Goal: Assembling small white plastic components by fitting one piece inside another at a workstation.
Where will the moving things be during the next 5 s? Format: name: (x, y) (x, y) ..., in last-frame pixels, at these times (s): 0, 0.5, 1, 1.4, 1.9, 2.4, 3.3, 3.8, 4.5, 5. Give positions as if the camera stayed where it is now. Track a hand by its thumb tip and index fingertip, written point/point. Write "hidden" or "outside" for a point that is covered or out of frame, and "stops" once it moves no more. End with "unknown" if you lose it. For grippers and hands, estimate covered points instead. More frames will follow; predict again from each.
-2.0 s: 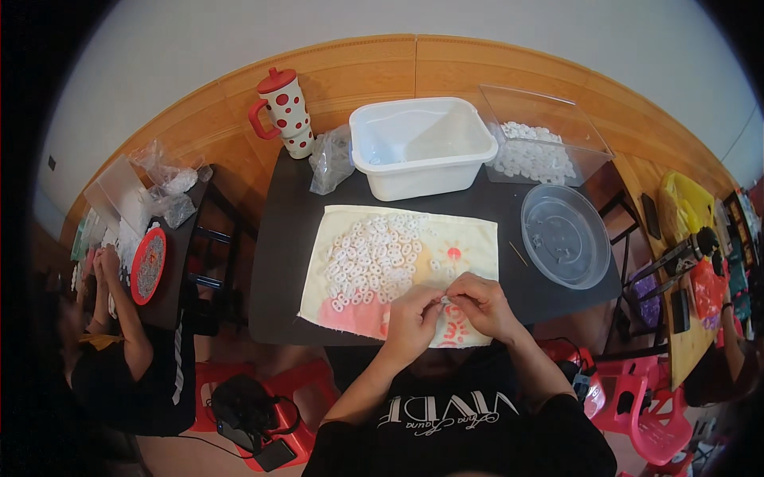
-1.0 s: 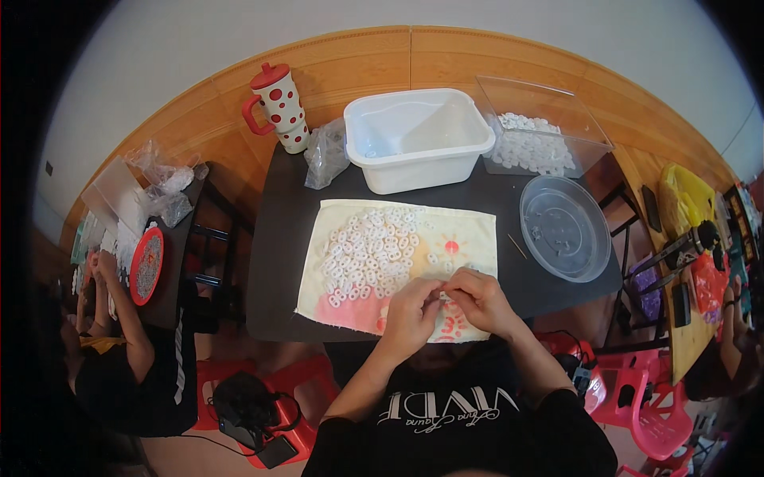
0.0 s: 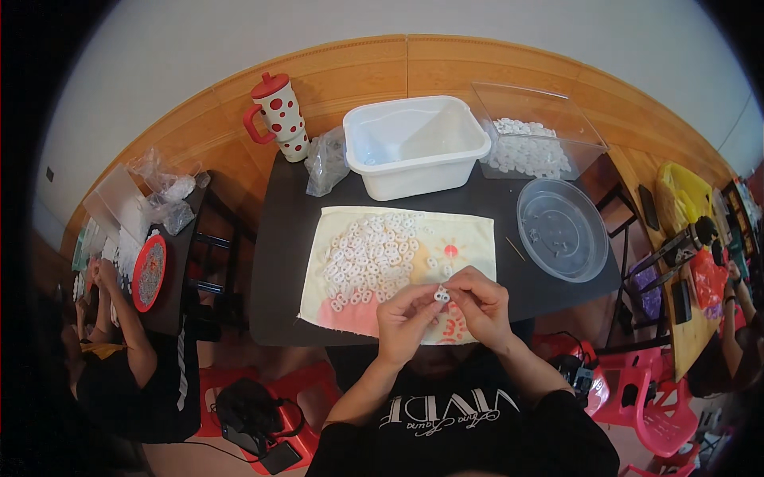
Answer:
left hand: (436, 304)/(438, 288) (426, 303)/(435, 287) (422, 298)/(433, 284) (426, 298)/(434, 284) (429, 298)/(434, 285) (437, 302)/(442, 282) (433, 306)/(439, 278) (430, 307)/(437, 289) (430, 313)/(430, 310) (429, 315)/(431, 312)
right hand: (452, 294)/(446, 287) (454, 311)/(442, 297) (457, 312)/(451, 298) (448, 304)/(446, 298) (451, 298)/(447, 295) (449, 294)/(446, 291) (448, 299)/(442, 294) (452, 303)/(445, 300) (453, 318)/(447, 311) (452, 324)/(446, 315)

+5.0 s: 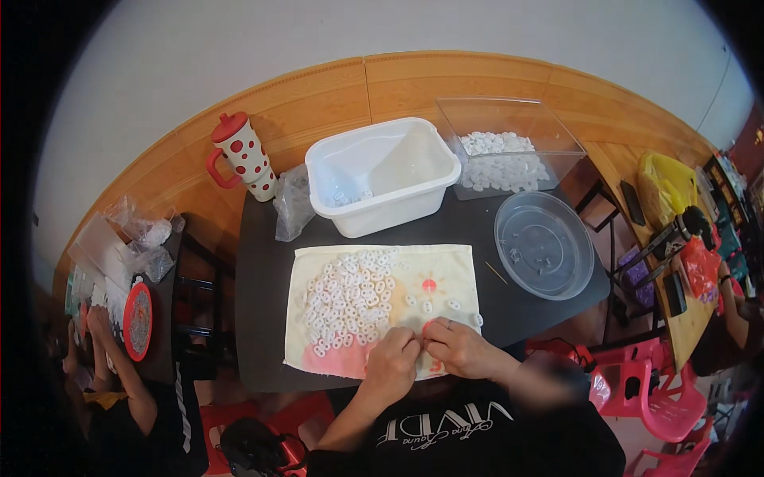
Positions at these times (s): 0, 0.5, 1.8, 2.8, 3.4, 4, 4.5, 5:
left hand: (414, 350)/(415, 347) (420, 347)/(419, 333) (321, 318)/(303, 302) (321, 320)/(310, 306) (319, 322)/(309, 307) (320, 341)/(304, 321) stops
right hand: (438, 356)/(430, 348) (497, 232)/(496, 231) (455, 283)/(451, 275) (470, 279)/(467, 277) (461, 282)/(453, 279) (450, 297)/(441, 285) (426, 301)/(413, 290) (412, 281)/(397, 272)

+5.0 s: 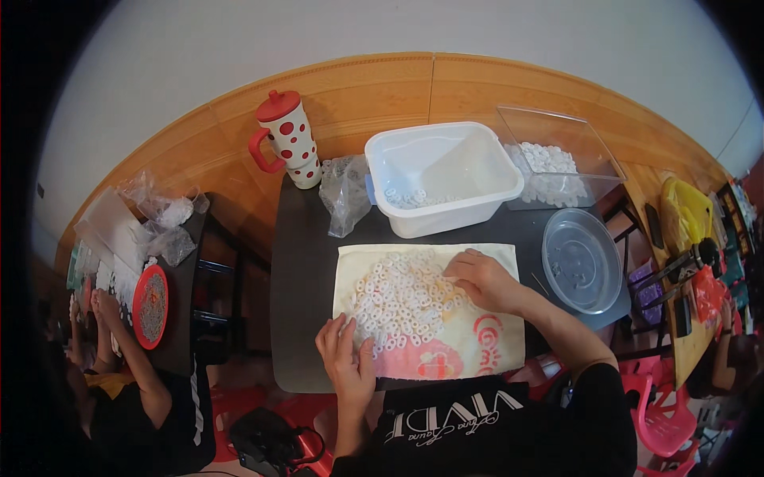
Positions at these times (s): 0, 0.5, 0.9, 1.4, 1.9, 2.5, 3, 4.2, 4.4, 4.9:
tiny metal spring: hidden hidden hidden hidden hidden (561, 252) (562, 257) (495, 313) (493, 313) (488, 312)
left hand: (368, 342)/(354, 323) (353, 345)/(344, 331) (375, 344)/(373, 329) (437, 341)/(439, 329) (460, 341)/(463, 329) (459, 343)/(462, 331) (465, 342)/(467, 331) (489, 317)/(490, 314) (486, 318)/(489, 312) (482, 318)/(481, 320)
right hand: (462, 285)/(448, 276) (451, 294)/(441, 287) (564, 260)/(558, 248) (561, 269)/(557, 264) (560, 271)/(556, 266) (566, 260)/(564, 252) (565, 266)/(563, 258) (500, 308)/(499, 296) (499, 308)/(498, 298) (492, 312)/(494, 306)

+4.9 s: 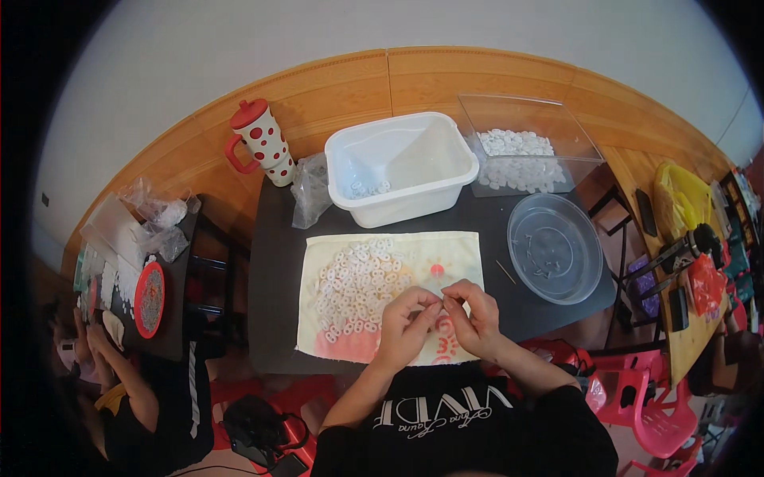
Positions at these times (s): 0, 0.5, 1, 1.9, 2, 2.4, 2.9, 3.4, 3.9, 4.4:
left hand: (438, 305)/(437, 307) (434, 302)/(438, 308) (433, 306)/(434, 311) (438, 308)/(438, 307) (438, 307)/(438, 306) (431, 307)/(435, 314) (411, 301)/(416, 305) (416, 307)/(418, 310) (440, 324)/(446, 323) (440, 335)/(438, 330)
right hand: (447, 299)/(446, 293) (449, 306)/(448, 303) (449, 306)/(450, 300) (457, 306)/(454, 304) (457, 306)/(454, 304) (456, 317)/(448, 312) (508, 279)/(504, 274) (512, 278)/(507, 267) (468, 318)/(463, 308) (509, 264)/(510, 261)

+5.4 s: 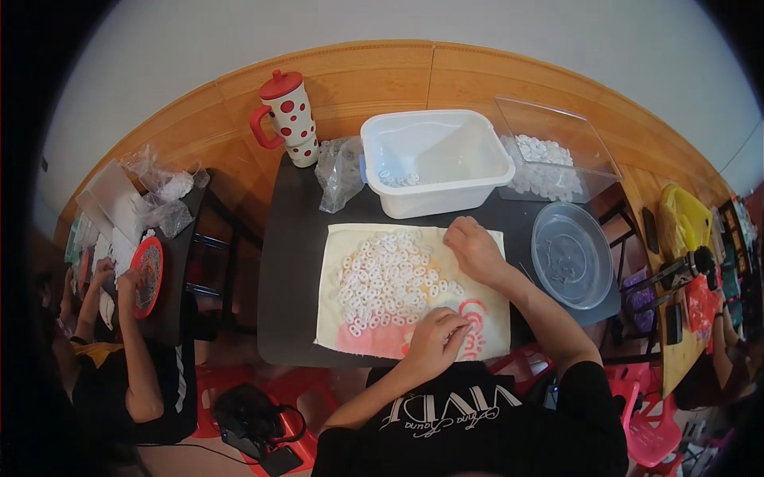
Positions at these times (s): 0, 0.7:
left hand: (467, 329)/(467, 324) (449, 320)/(452, 309)
right hand: (449, 245)/(450, 244) (476, 298)/(476, 295)

